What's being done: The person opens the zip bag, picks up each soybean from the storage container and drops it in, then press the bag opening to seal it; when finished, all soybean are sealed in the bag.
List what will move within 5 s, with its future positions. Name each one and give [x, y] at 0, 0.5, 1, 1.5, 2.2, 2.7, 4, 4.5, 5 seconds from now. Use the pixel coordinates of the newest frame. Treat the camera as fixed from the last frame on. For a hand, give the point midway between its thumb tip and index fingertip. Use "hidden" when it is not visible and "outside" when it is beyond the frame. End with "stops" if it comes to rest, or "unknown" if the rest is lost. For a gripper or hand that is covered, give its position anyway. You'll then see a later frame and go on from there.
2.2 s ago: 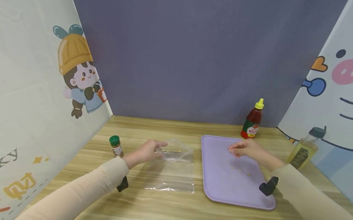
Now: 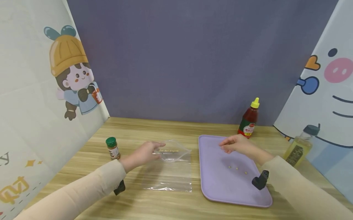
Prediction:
soybean: [229, 167] [229, 167] [229, 166] [223, 163] [194, 147] [179, 144] hidden hidden hidden
right hand: [222, 148] [232, 164] [231, 169] [226, 163] [197, 149] [180, 145] [233, 158] [239, 170] [238, 171]

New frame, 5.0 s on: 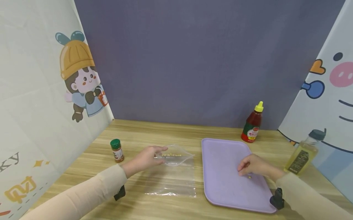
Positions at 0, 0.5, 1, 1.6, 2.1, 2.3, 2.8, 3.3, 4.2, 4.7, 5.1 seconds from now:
soybean: [239, 173] [234, 159] [211, 152] [184, 147] hidden hidden hidden hidden hidden hidden hidden
soybean: [250, 177] [250, 177] [250, 177] [250, 177] [250, 177] [250, 177] [250, 177] [248, 176] [244, 175] [225, 158] [204, 146]
right hand: [242, 174] [236, 162] [213, 153] [185, 150] [193, 147] [206, 148] [236, 157] [250, 174] [247, 178] [227, 160] [205, 149]

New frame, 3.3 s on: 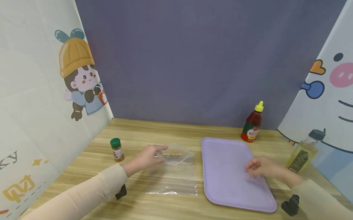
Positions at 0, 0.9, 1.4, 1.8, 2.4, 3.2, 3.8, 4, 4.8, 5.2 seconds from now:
clear plastic zip bag: [173, 169] [173, 170] [173, 170] [173, 169] [173, 169] [173, 168] [176, 166] [178, 167] [179, 161] [179, 161]
soybean: [248, 176] [244, 175] [225, 158] [204, 146] [180, 144] hidden hidden hidden hidden hidden
left hand: [168, 154] [168, 156] [168, 155] [169, 155] [168, 154] [168, 152] [168, 147] [166, 141] [164, 132] [165, 132]
right hand: [250, 173] [247, 177] [227, 160] [206, 148] [182, 147] [194, 150] [194, 147] [195, 143] [198, 135] [199, 136]

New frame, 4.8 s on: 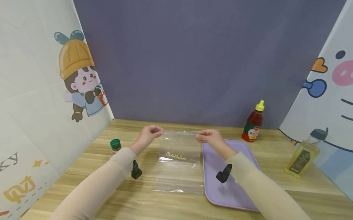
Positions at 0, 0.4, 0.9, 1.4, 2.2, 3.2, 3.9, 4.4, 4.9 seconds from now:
left hand: [164, 133] [165, 132] [166, 134] [164, 134] [163, 135] [195, 138] [193, 139] [186, 138] [175, 138]

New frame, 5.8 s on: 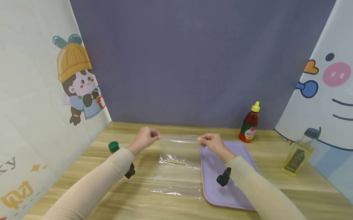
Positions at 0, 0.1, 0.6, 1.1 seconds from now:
clear plastic zip bag: [178, 166] [178, 166] [176, 164] [173, 160]
right hand: [200, 140] [200, 141] [197, 141] [193, 137]

